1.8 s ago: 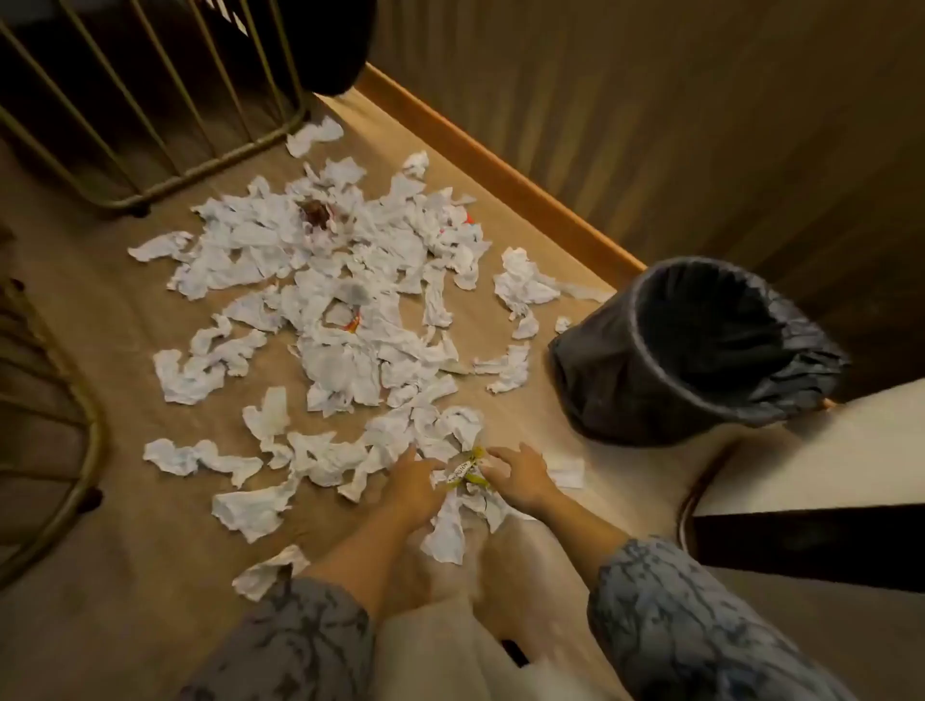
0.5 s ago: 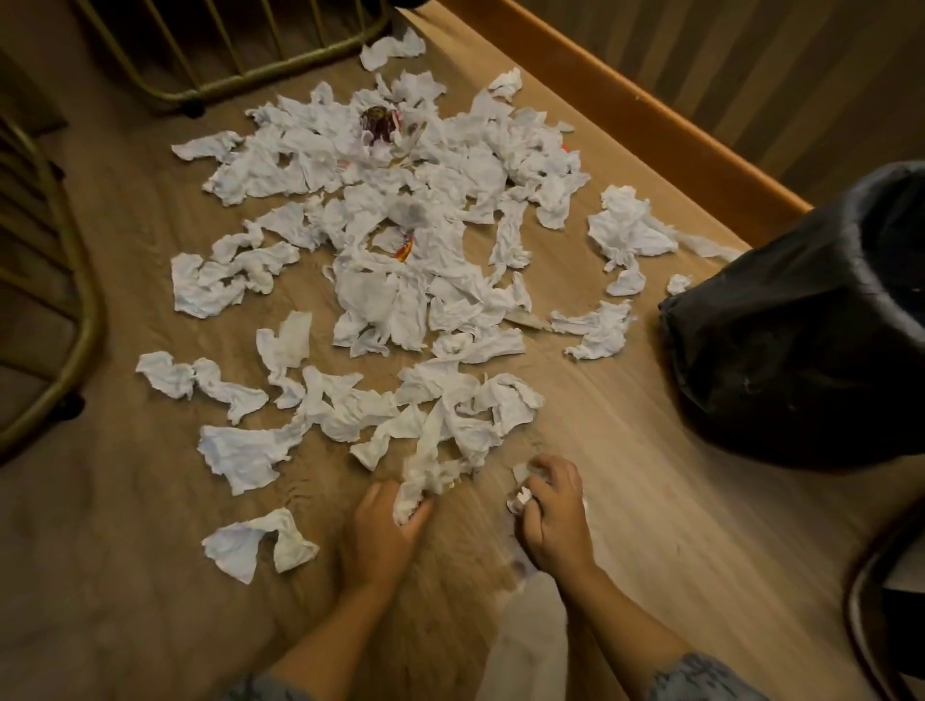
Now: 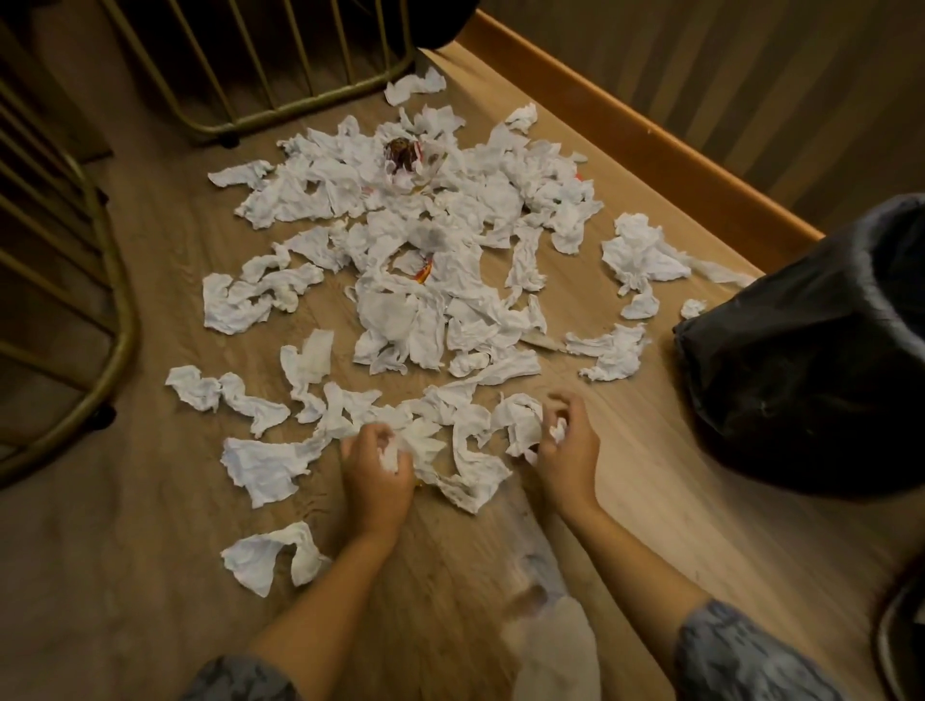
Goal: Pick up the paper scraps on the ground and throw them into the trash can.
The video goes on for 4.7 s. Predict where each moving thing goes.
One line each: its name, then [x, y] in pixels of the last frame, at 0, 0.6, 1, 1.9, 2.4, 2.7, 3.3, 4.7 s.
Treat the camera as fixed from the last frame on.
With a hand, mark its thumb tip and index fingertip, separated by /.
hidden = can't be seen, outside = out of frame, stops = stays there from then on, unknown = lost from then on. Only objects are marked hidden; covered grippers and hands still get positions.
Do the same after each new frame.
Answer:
white tissue wad with yellow wrapper: [387, 451] [386, 507] [402, 493] [716, 250] outside hidden hidden hidden
crumpled white tissue wad: [538, 429] [508, 475] [537, 457] outside outside hidden hidden hidden
crumpled white tissue wad: [494, 370] [494, 370] [494, 370] [494, 370] [494, 370] [494, 370] [494, 370] [366, 454]
left hand: [399, 452]/[395, 438] [405, 521]/[389, 498] [418, 491]/[385, 462] [744, 286]/[729, 273] outside [848, 201]/[810, 194] [251, 446]/[259, 434] [281, 460]/[275, 454]
right hand: [548, 414]/[545, 400] [489, 496]/[504, 486] [531, 469]/[551, 435] outside outside outside [294, 383]/[309, 387] [350, 435]/[378, 419]

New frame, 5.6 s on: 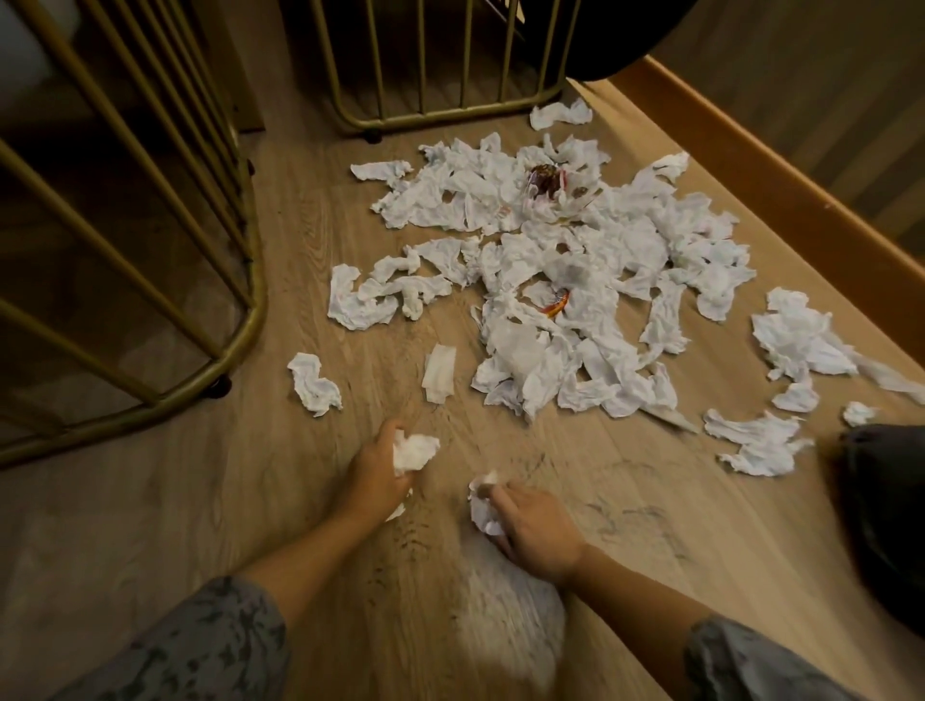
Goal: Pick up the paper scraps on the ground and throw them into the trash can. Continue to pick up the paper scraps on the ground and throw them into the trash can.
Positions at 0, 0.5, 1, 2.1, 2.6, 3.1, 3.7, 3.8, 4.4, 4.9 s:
crumpled white tissue wad: [410, 455] [441, 394] [841, 274] hidden hidden hidden hidden hidden hidden hidden
crumpled white tissue wad: [486, 506] [599, 409] outside hidden hidden hidden hidden hidden hidden hidden
crumpled white tissue wad: [314, 383] [314, 383] [314, 383] [314, 383] [314, 383] [311, 355] [439, 360] [450, 346] [466, 382] [467, 386]
crumpled white tissue wad: [523, 364] [523, 364] [523, 364] [523, 364] [523, 364] [512, 353] [543, 395] [589, 385] [580, 429] [499, 446]
silver and yellow foil wrapper: hidden hidden hidden hidden hidden hidden [520, 365] [527, 382] [527, 382] [498, 427]
left hand: [418, 468]/[405, 428] [500, 326]/[442, 393] outside outside [563, 249]/[562, 255] [387, 365]/[351, 375] [448, 364]/[447, 382] [481, 347]/[459, 360] [477, 392]/[465, 385] [476, 407]/[475, 392]
right hand: [477, 515]/[482, 499] [557, 401]/[579, 387] outside outside [609, 278]/[607, 317] [485, 362]/[519, 331] [552, 412]/[545, 384] [593, 393]/[581, 366] [568, 433]/[576, 427] [479, 447]/[489, 431]

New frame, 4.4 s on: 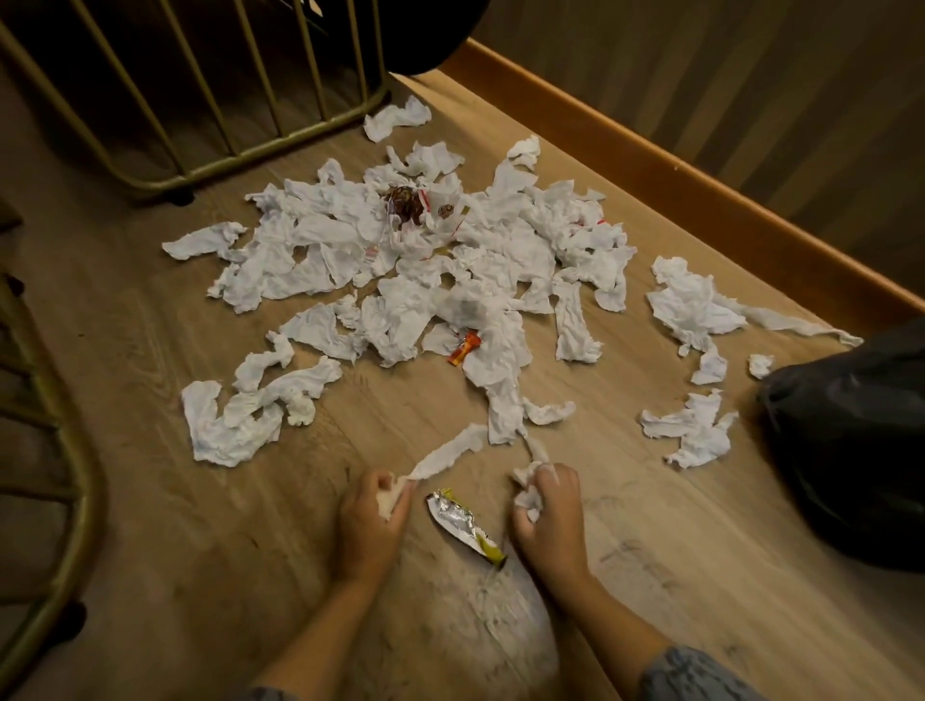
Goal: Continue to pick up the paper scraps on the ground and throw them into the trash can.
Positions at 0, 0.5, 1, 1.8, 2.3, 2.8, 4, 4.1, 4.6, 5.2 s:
crumpled white tissue wad: [395, 491] [397, 496] [413, 421] outside outside hidden hidden hidden hidden hidden
crumpled white tissue wad: [532, 489] [455, 540] [499, 415] outside outside hidden hidden hidden hidden hidden
silver and yellow foil wrapper: [465, 528] [450, 571] hidden hidden hidden hidden hidden hidden hidden hidden
white tissue wad with orange wrapper: [465, 347] [465, 347] [465, 347] [465, 347] [465, 347] hidden [487, 401] [479, 394] [485, 436] [459, 413]
crumpled white tissue wad: [574, 325] [574, 325] [574, 325] [574, 325] [574, 325] [574, 325] [574, 325] [587, 344] [573, 390] [568, 451]
left hand: [410, 488]/[395, 488] [415, 508]/[408, 487] [417, 417]/[403, 431] outside outside [824, 225]/[829, 216] [524, 409]/[504, 414] [497, 383]/[492, 363] [490, 421]/[496, 395] [485, 404]/[470, 390]
right hand: [522, 499]/[528, 493] [434, 560]/[439, 530] [500, 421]/[491, 397] outside outside outside [615, 365]/[631, 393] [610, 337]/[617, 341] [572, 375]/[570, 364] [551, 468]/[561, 447]

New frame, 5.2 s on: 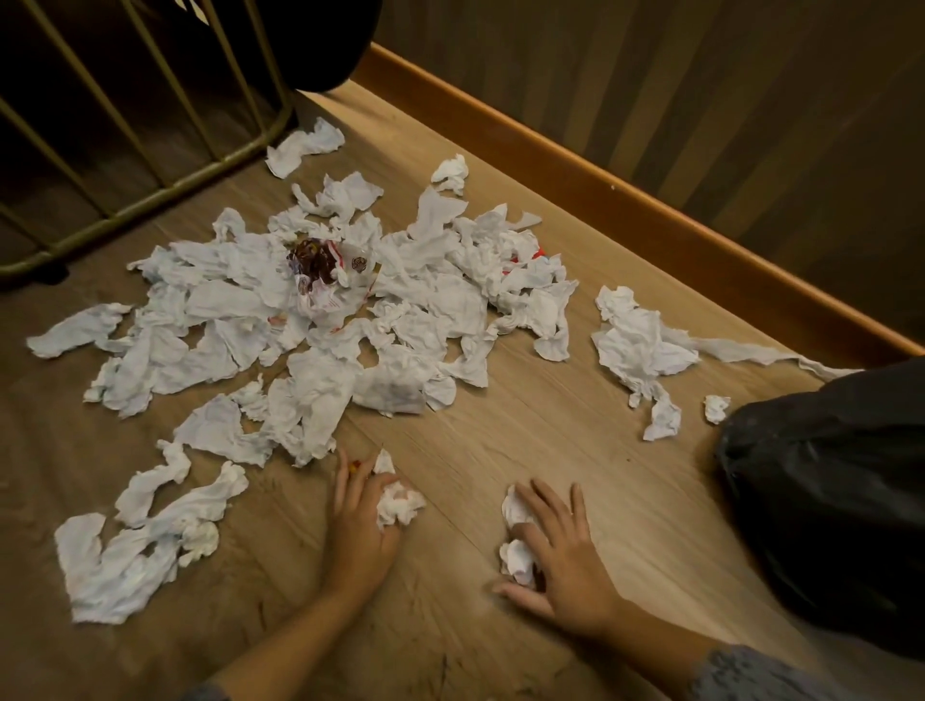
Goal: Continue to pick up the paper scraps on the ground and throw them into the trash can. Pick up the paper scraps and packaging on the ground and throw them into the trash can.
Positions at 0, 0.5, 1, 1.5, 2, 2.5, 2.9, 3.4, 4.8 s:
white tissue wad with orange wrapper: [395, 502] [403, 451] outside outside hidden hidden hidden hidden hidden
crumpled white tissue wad: [517, 535] [553, 424] [799, 264] outside hidden hidden hidden hidden hidden
crumpled white tissue wad: [639, 347] [639, 347] [639, 347] [639, 347] [639, 347] [639, 347] [604, 359] [618, 422] [630, 391]
crumpled white tissue wad: [549, 321] [549, 321] [549, 321] [549, 321] [549, 321] [546, 316] [563, 360] [522, 401] [558, 367]
left hand: [414, 505]/[400, 483] [410, 452]/[414, 408] [800, 157]/[709, 208] outside [854, 310]/[877, 293] [569, 346]/[545, 316] [590, 362]/[568, 349] [524, 396]/[547, 376] [566, 374]/[560, 367]
right hand: [493, 576]/[507, 539] [540, 430]/[540, 404] [824, 202]/[792, 266] outside outside [650, 355]/[695, 338] [606, 373]/[620, 366] [631, 420]/[617, 425] [645, 391]/[660, 363]

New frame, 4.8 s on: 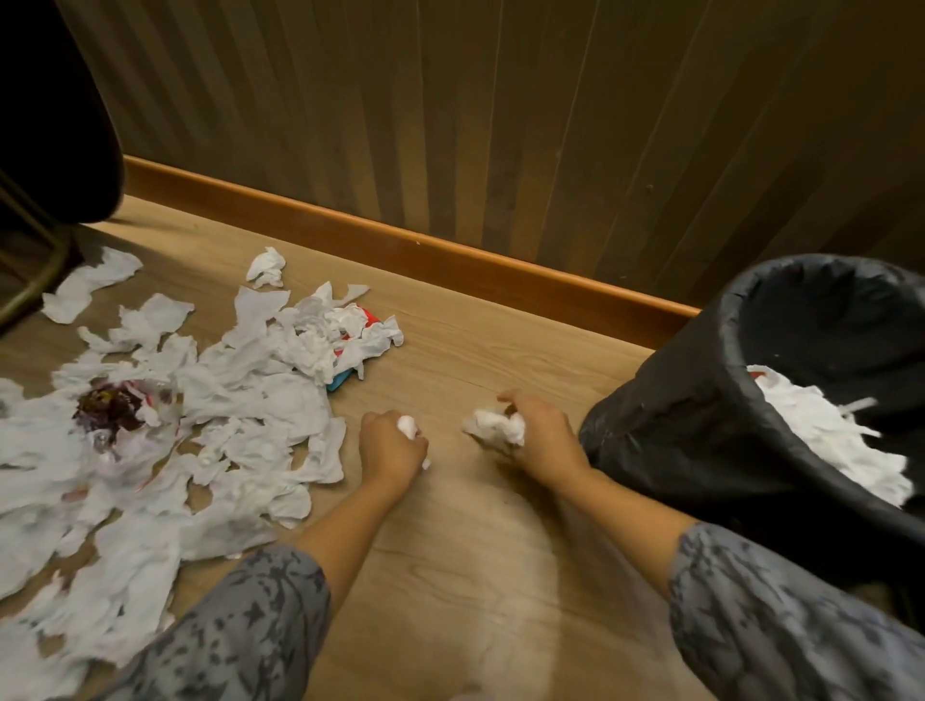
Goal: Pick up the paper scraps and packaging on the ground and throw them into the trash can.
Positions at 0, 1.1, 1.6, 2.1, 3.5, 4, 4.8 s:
crumpled white tissue wad: [496, 428] [797, 402] [797, 402] hidden hidden hidden hidden
crumpled white tissue wad: [412, 434] [830, 378] hidden hidden hidden hidden hidden
crumpled white tissue wad: hidden hidden hidden outside outside outside [149, 195]
crumpled white tissue wad: [123, 585] [123, 585] [123, 585] [123, 585] [182, 630] [193, 678] [464, 174]
left hand: [417, 440]/[411, 434] [840, 316]/[841, 283] [319, 376]/[323, 354] outside outside outside [296, 142]/[283, 246]
right hand: [490, 434]/[497, 400] [921, 367]/outside [439, 364]/[407, 343] [64, 641]/[75, 624] [190, 627]/[163, 610] outside/[181, 693] [391, 150]/[421, 204]

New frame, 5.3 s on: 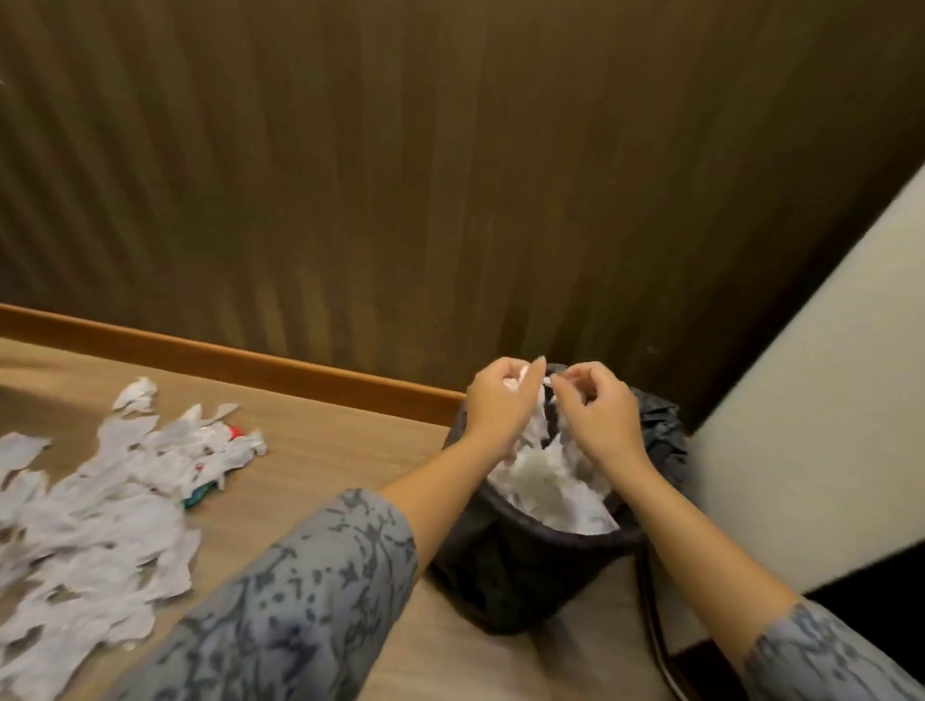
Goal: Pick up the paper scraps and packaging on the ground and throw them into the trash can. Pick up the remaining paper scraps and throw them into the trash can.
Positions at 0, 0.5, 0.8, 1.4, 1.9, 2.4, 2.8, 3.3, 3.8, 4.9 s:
crumpled white tissue wad: [526, 397] [496, 464] hidden hidden hidden hidden hidden hidden hidden hidden
crumpled white tissue wad: [567, 434] [527, 470] hidden hidden hidden hidden hidden hidden hidden hidden
crumpled white tissue wad: hidden hidden hidden outside outside outside outside outside outside [42, 373]
crumpled white tissue wad: [123, 585] [123, 585] [123, 585] [85, 637] [105, 641] [65, 686] [33, 633] outside outside [156, 363]
left hand: [544, 360]/[541, 374] [259, 412]/[261, 414] outside/[16, 532] outside outside outside outside outside outside [69, 381]/[69, 368]
right hand: [555, 374]/[558, 378] [300, 413]/[295, 410] [91, 502]/[117, 509] outside/[72, 623] [72, 643]/[73, 636] outside [9, 630]/[20, 585] outside/[32, 686] outside [131, 385]/[116, 365]

